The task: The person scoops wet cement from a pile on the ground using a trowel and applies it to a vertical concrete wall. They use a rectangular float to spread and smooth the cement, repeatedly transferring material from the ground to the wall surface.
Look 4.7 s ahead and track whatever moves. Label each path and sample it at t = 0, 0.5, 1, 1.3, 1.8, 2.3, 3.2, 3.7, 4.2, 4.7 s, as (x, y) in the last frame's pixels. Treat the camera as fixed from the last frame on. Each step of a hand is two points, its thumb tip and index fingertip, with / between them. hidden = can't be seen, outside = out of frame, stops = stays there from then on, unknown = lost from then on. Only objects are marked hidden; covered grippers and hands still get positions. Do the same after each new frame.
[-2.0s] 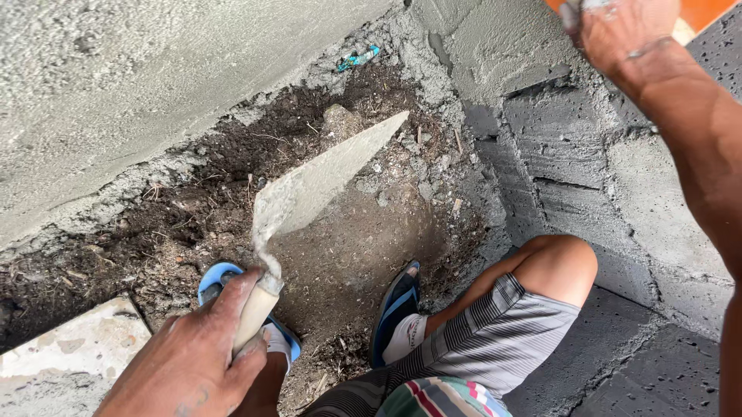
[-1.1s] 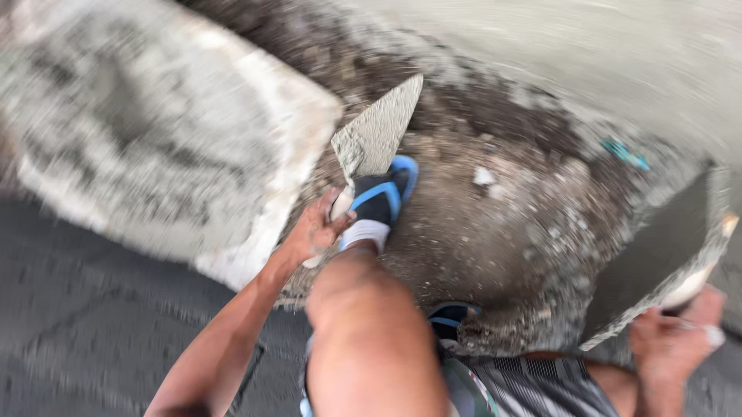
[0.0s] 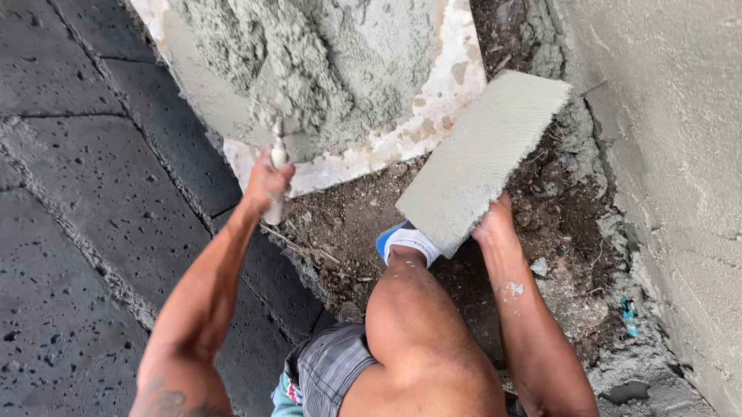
pointed metal trowel with wooden handle: (276, 125) (319, 115) (328, 141) (440, 174) (646, 312) outside outside outside outside outside
rectangular orange plastering float: (485, 160) (458, 145) (407, 134) (450, 165) (558, 321) outside outside outside hidden hidden
left hand: (289, 161)/(277, 140) (328, 148)/(325, 139) (334, 217)/(325, 200) (365, 235)/(384, 195) (549, 287)/(615, 283) outside outside outside outside outside
right hand: (479, 176)/(470, 168) (453, 161)/(452, 148) (410, 151)/(402, 142) (448, 173)/(436, 157) (554, 336)/(554, 304) outside/(595, 407) outside outside unknown

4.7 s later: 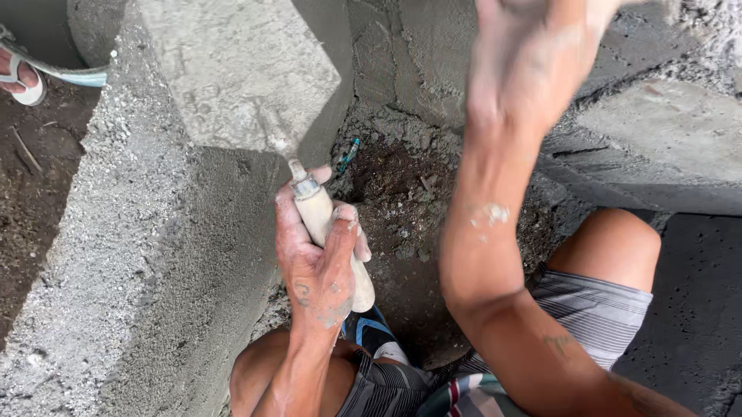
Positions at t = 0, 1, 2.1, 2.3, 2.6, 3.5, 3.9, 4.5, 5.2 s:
pointed metal trowel with wooden handle: (249, 93) (297, 112) (304, 116) (292, 119) (288, 128) (310, 152) (310, 140) (310, 155) outside
rectangular orange plastering float: hidden (438, 76) (541, 51) (581, 42) (445, 161) (428, 108) (460, 75) (583, 32) (374, 204)
left hand: (348, 209)/(323, 174) (362, 212)/(343, 178) (367, 204)/(349, 169) (362, 207)/(342, 171) (357, 234)/(337, 197) (375, 284)/(353, 247) (371, 258)/(353, 221) (376, 238)/(359, 208) outside
right hand: (553, 25)/outside (407, 70)/(407, 64) unknown

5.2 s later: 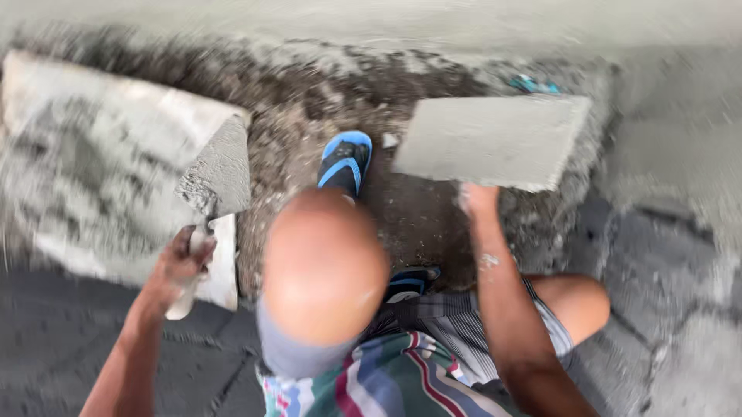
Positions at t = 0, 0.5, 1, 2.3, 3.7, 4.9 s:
pointed metal trowel with wooden handle: (216, 185) (211, 232) (169, 235) (193, 192) (501, 111) (490, 76)
rectangular orange plastering float: (492, 141) (340, 59) (282, 116) (256, 116) (502, 197) (560, 193)
left hand: (214, 241)/(207, 235) (241, 263)/(243, 263) (200, 244)/(199, 248) (201, 212)/(205, 208) (401, 143)/(429, 115) (418, 113)/(437, 94)
right hand: (483, 155)/(472, 148) (356, 102)/(349, 83) (309, 136)/(292, 129) (260, 128)/(260, 129) (505, 212)/(491, 186) (567, 180)/(564, 199)

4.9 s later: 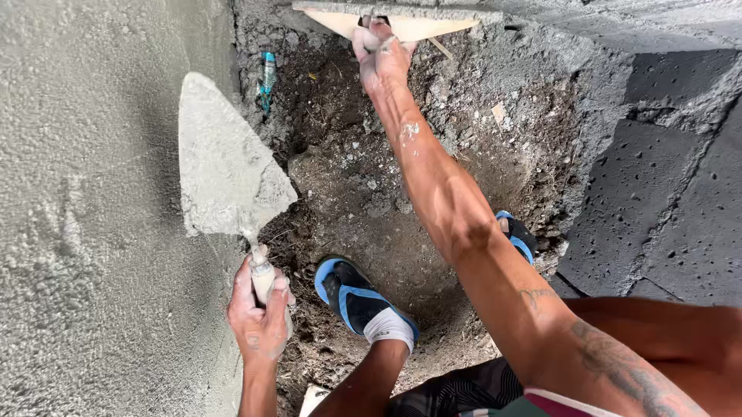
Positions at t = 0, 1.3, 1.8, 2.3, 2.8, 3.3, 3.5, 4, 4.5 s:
pointed metal trowel with wooden handle: (234, 185) (250, 173) (251, 171) (262, 149) (261, 145) (257, 153) (263, 159) (266, 161) (223, 210)
rectangular orange plastering float: (394, 20) outside outside outside (407, 72) (402, 11) outside outside (446, 118)
left hand: (282, 278)/(261, 250) (290, 267)/(276, 237) (291, 264)/(276, 234) (302, 246)/(284, 215) (298, 237)/(284, 210) (292, 243)/(280, 215) (294, 248)/(283, 221) (300, 251)/(290, 224) (300, 273)/(289, 268)
right hand: (374, 16)/(404, 9) outside outside outside (390, 84)/(395, 73) (382, 13)/(383, 6) (380, 9)/outside outside (431, 160)/(433, 125)

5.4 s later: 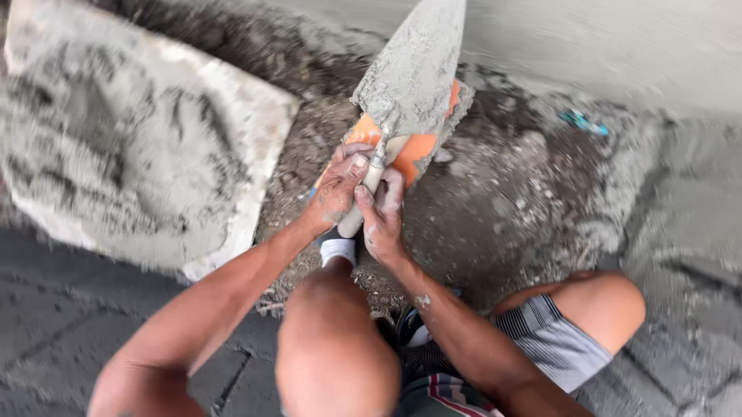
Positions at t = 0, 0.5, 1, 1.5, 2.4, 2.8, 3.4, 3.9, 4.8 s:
pointed metal trowel with wooden handle: (408, 87) (223, 174) (277, 82) (242, 160) (504, 198) (624, 299) (542, 300) (530, 355) (449, 253)
rectangular orange plastering float: (403, 151) (279, 197) (246, 234) (262, 200) (428, 146) (535, 166) (536, 195) (488, 233) (479, 197)
left hand: (363, 165)/(378, 161) (262, 209)/(261, 205) (247, 255)/(257, 248) (271, 209)/(256, 209) (402, 156)/(411, 166) (516, 183)/(520, 195) (505, 218)/(510, 221) (480, 214)/(482, 223) (493, 180)/(498, 190)
right hand: (360, 190)/(372, 171) (291, 228)/(286, 202) (316, 99)/(307, 76) (288, 175)/(277, 153) (500, 327)/(533, 305) (535, 354)/(533, 335) (458, 305)/(469, 302) (463, 383)/(485, 380) (433, 322)/(461, 320)

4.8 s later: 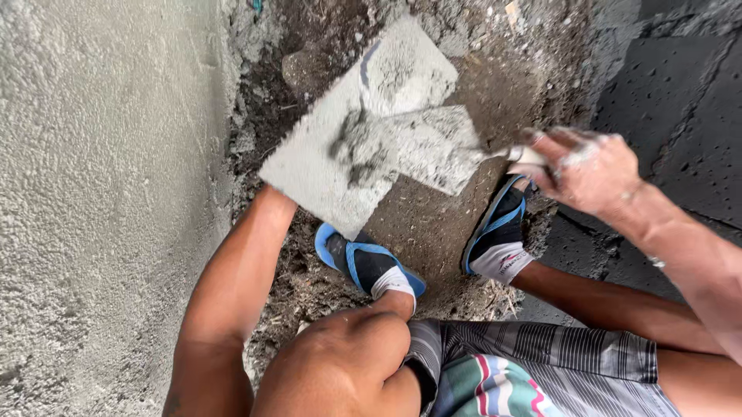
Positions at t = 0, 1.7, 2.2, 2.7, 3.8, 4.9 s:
pointed metal trowel with wooden handle: (435, 148) hidden hidden hidden (429, 112) (444, 107)
rectangular orange plastering float: (357, 127) (312, 174) (326, 168) (331, 140) (337, 81) (347, 119)
left hand: (331, 119)/(346, 98) (294, 178)/(308, 151) (306, 178)/(320, 150) (313, 151)/(324, 120) (331, 81)/(305, 54) (353, 146)/(356, 114)
right hand: (527, 170)/(529, 128) outside unknown

